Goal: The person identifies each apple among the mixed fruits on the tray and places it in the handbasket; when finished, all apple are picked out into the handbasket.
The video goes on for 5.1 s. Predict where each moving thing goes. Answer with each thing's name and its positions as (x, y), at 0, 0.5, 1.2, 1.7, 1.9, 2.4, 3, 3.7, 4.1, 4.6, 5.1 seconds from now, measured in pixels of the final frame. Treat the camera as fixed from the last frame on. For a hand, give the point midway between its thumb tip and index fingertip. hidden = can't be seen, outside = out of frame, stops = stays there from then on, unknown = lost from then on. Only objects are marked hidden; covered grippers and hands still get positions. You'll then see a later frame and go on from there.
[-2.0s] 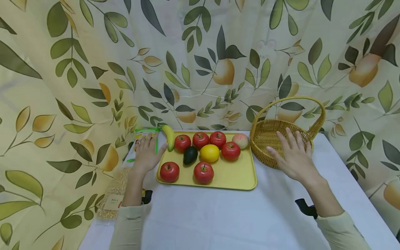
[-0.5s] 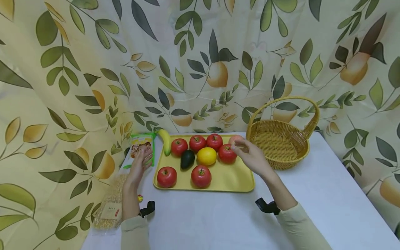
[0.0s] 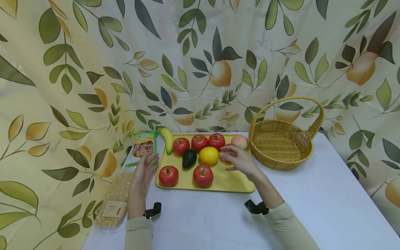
red apple: (202, 176) (202, 176) (202, 176) (203, 176) (203, 176) (205, 171) (213, 163) (231, 150) (241, 142) (254, 135) (262, 132)
left hand: (157, 151) (159, 156) (165, 163) stops
right hand: (228, 152) (217, 160) (213, 165) (213, 166) (213, 166) (215, 162) (224, 153) (243, 141) (253, 134) (266, 127) (274, 123)

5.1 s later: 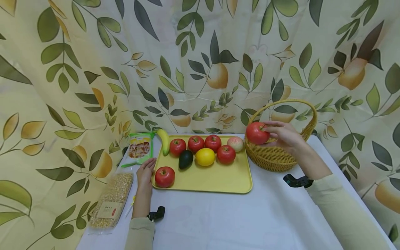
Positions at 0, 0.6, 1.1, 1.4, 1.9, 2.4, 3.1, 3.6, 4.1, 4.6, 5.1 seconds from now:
right hand: (270, 125) (277, 124) (274, 126) (272, 126) (271, 129) (269, 130) (269, 134) (272, 132) (278, 123) (274, 121) (259, 129)

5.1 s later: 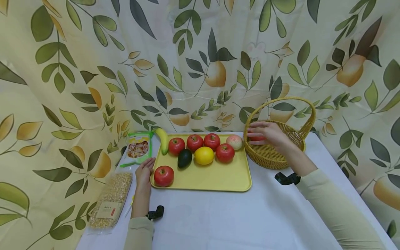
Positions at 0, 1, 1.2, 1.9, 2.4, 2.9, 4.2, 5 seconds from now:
red apple: (225, 153) (225, 153) (225, 153) (223, 153) (223, 154) (224, 154) (235, 149) (249, 145)
right hand: (257, 128) (240, 144) (238, 144) (232, 142) (232, 143) (234, 144) (245, 142) (260, 136)

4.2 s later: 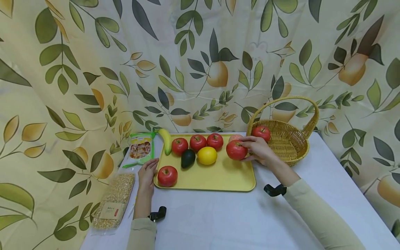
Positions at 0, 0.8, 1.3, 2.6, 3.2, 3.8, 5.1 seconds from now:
red apple: (237, 149) (252, 145) (258, 140) (275, 130) (280, 129) (283, 128) (279, 135)
right hand: (247, 141) (262, 136) (269, 131) (286, 122) (290, 122) (295, 120) (289, 126)

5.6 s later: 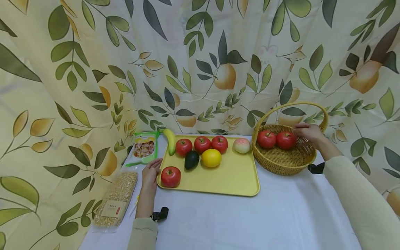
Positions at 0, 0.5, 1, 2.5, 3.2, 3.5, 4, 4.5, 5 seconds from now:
right hand: (302, 128) (305, 128) (299, 130) (260, 135) (242, 133) (238, 133) (233, 135) (230, 137) (228, 138)

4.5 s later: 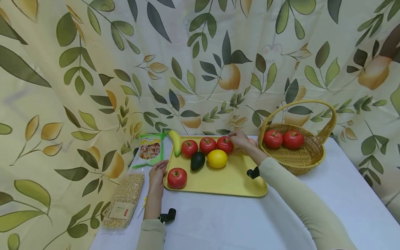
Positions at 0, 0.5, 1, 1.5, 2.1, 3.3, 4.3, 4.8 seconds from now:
red apple: (225, 144) (225, 144) (226, 144) (228, 141) (232, 139) (252, 137) (270, 140) (276, 139)
right hand: (235, 137) (233, 138) (234, 137) (237, 134) (241, 131) (261, 129) (279, 131) (285, 131)

